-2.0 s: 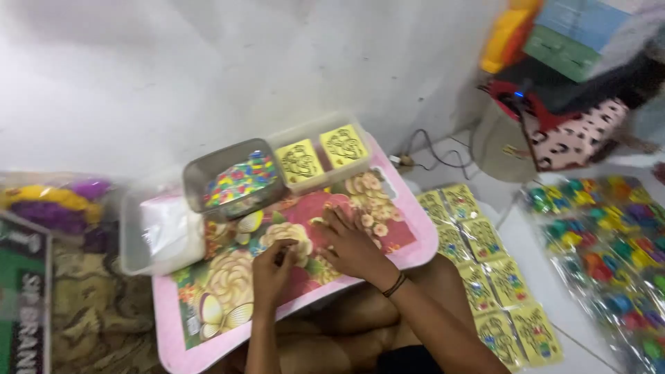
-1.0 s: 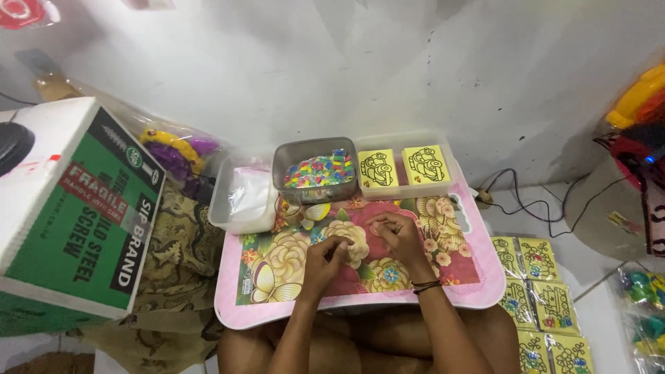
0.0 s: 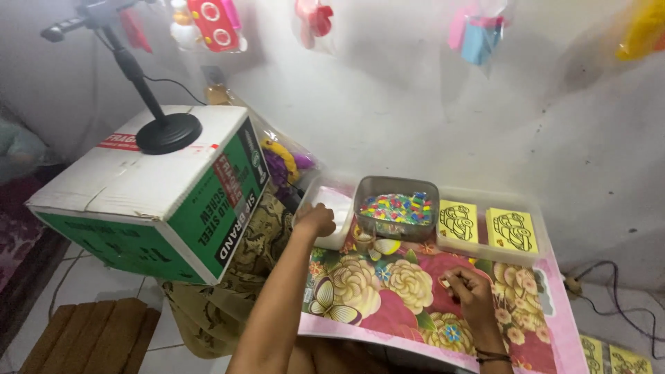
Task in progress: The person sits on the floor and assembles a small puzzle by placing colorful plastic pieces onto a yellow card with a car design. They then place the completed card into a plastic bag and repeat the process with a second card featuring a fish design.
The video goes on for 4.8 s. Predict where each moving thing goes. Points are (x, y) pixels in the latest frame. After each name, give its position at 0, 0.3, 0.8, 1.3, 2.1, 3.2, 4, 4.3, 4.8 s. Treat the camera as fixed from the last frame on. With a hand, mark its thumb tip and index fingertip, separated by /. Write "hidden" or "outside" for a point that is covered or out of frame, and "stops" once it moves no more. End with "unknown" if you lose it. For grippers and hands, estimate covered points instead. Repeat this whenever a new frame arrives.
clear plastic bag: (334, 207) (334, 207) (334, 201) (337, 215) (420, 288) (420, 278) (424, 277) (429, 273) (431, 277)
left hand: (325, 222)/(327, 223) (330, 225)/(330, 219) (335, 223)/(334, 216) (338, 207)/(342, 200) (414, 287)/(431, 271) (404, 264)/(404, 274) (404, 267)/(399, 286) (407, 269)/(404, 288) (406, 272)/(400, 294)
right hand: (449, 276)/(441, 281) (449, 275)/(440, 279) (450, 275)/(442, 279) (449, 275)/(440, 278) (469, 266)/(437, 257) (454, 265)/(448, 267) (460, 269)/(443, 266) (452, 266)/(439, 282) (448, 271)/(430, 281)

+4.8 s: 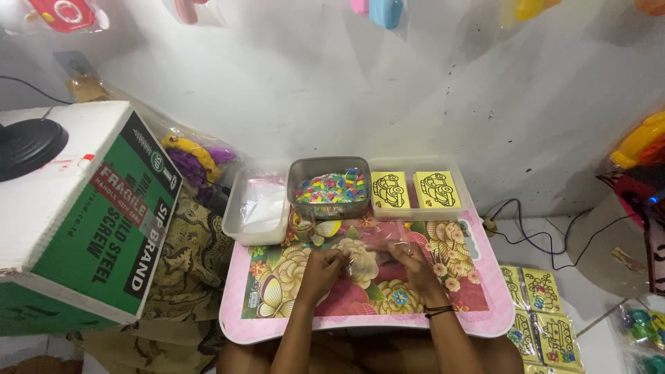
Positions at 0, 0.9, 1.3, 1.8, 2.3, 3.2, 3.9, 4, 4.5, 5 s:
clear plastic bag: (374, 250) (369, 249) (368, 249) (368, 249) (369, 249) (368, 246) (370, 245) (367, 242) (350, 236) (355, 238)
left hand: (350, 251)/(348, 274) (343, 246)/(347, 260) (339, 242)/(346, 261) (332, 242)/(346, 257) (339, 246)/(331, 249) (330, 242)/(340, 249) (342, 244)/(343, 264) (340, 242)/(344, 259) (325, 245)/(337, 250) (328, 242)/(342, 251)
right hand: (388, 243)/(373, 256) (395, 240)/(381, 255) (397, 239)/(380, 253) (397, 239)/(381, 253) (398, 235)/(381, 250) (403, 239)/(385, 253) (422, 230)/(403, 226) (430, 228)/(408, 223) (432, 208)/(428, 198) (420, 192)/(427, 192)

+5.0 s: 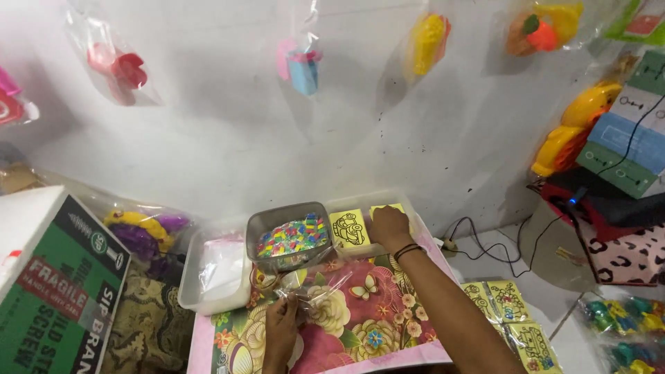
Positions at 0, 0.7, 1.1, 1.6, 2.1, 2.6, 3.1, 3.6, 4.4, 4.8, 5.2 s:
clear plastic bag: (320, 286) (319, 286) (319, 290) (327, 286) (332, 288) (331, 289) (331, 286) (332, 293) (336, 294) (343, 297) (344, 293)
yellow card with car drawing: (388, 215) (385, 219) (376, 274) (386, 264) (383, 272) (380, 273) (382, 273) (378, 279) (378, 283) (370, 289) (357, 288)
left hand: (294, 296)/(309, 302) (294, 294)/(308, 302) (289, 295)/(306, 302) (300, 299)/(313, 306) (310, 296)/(321, 307) (306, 294)/(316, 300) (306, 292)/(314, 296) (312, 293)/(320, 301) (312, 298)/(318, 306) (317, 299)/(326, 305) (314, 297)/(326, 305)
right hand: (376, 227)/(383, 226) (397, 221)/(390, 218) (390, 273)/(383, 263) (397, 264)/(406, 243) (395, 266)/(400, 248) (392, 266)/(394, 251) (392, 265)/(394, 251) (387, 268)/(388, 256) (389, 268)/(386, 258) (371, 283)/(377, 261) (370, 283)/(374, 274)

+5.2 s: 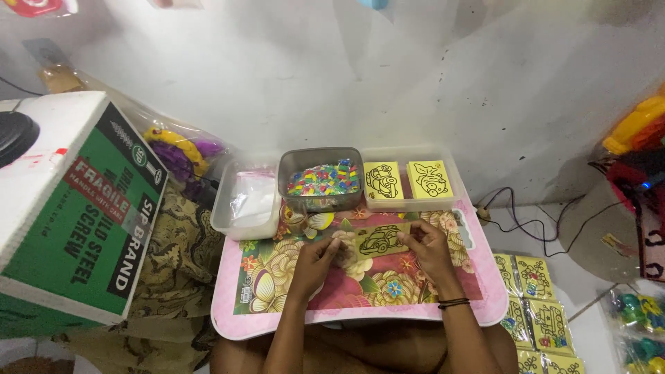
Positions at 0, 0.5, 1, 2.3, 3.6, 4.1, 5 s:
yellow card with car drawing: (382, 239) (368, 240) (365, 232) (349, 244) stops
left hand: (338, 240)/(348, 250) (344, 254)/(344, 252) (340, 249)/(340, 249) (346, 252)/(336, 263) stops
right hand: (396, 237)/(402, 229) (395, 238)/(398, 221) (394, 239)/(395, 218) (390, 252)/(378, 239) (394, 235)/(396, 234) (395, 242)/(399, 246) (394, 241)/(405, 245)

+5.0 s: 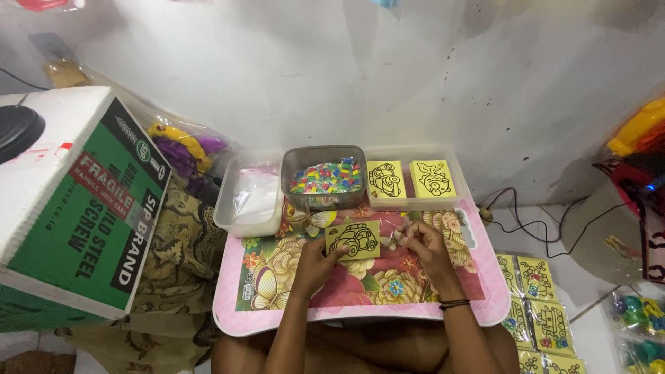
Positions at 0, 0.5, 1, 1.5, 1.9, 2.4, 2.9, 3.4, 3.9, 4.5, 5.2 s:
yellow card with car drawing: (353, 240) (353, 240) (353, 240) (352, 241) (353, 240) (353, 241) (353, 241) (353, 240) (357, 247) (368, 243) (364, 237)
right hand: (400, 242)/(410, 246) (403, 241)/(417, 240) (402, 240)/(416, 238) (402, 239)/(416, 238) (403, 241)/(416, 240) (400, 241)/(414, 231) (400, 242)/(414, 225) (398, 241)/(402, 234) (394, 245)/(389, 235) (392, 243)/(395, 236) (413, 234)/(411, 227)

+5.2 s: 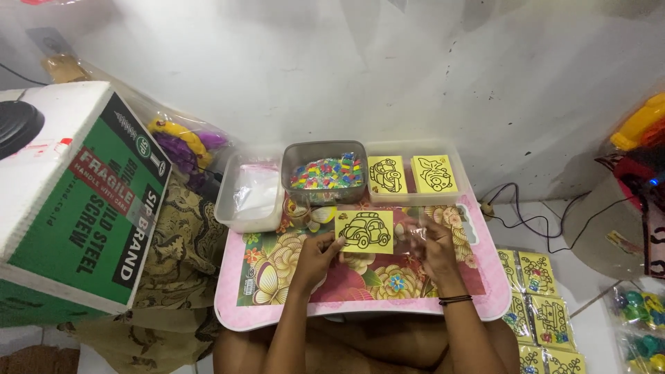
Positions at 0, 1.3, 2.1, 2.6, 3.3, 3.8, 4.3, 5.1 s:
yellow card with car drawing: (365, 232) (374, 235) (371, 239) (371, 241) (366, 246) (364, 242) (365, 241) (358, 238)
left hand: (345, 240)/(349, 253) (350, 243)/(351, 267) (349, 242)/(351, 258) (350, 241)/(350, 257) (349, 247)/(339, 265) (350, 241)/(340, 263) (348, 243)/(340, 265) (343, 235)/(332, 259)
right hand: (414, 229)/(411, 221) (397, 237)/(398, 239) (395, 238)/(396, 240) (395, 237)/(397, 241) (389, 246)/(390, 224) (408, 229)/(400, 227) (411, 223)/(407, 232) (432, 220)/(429, 202)

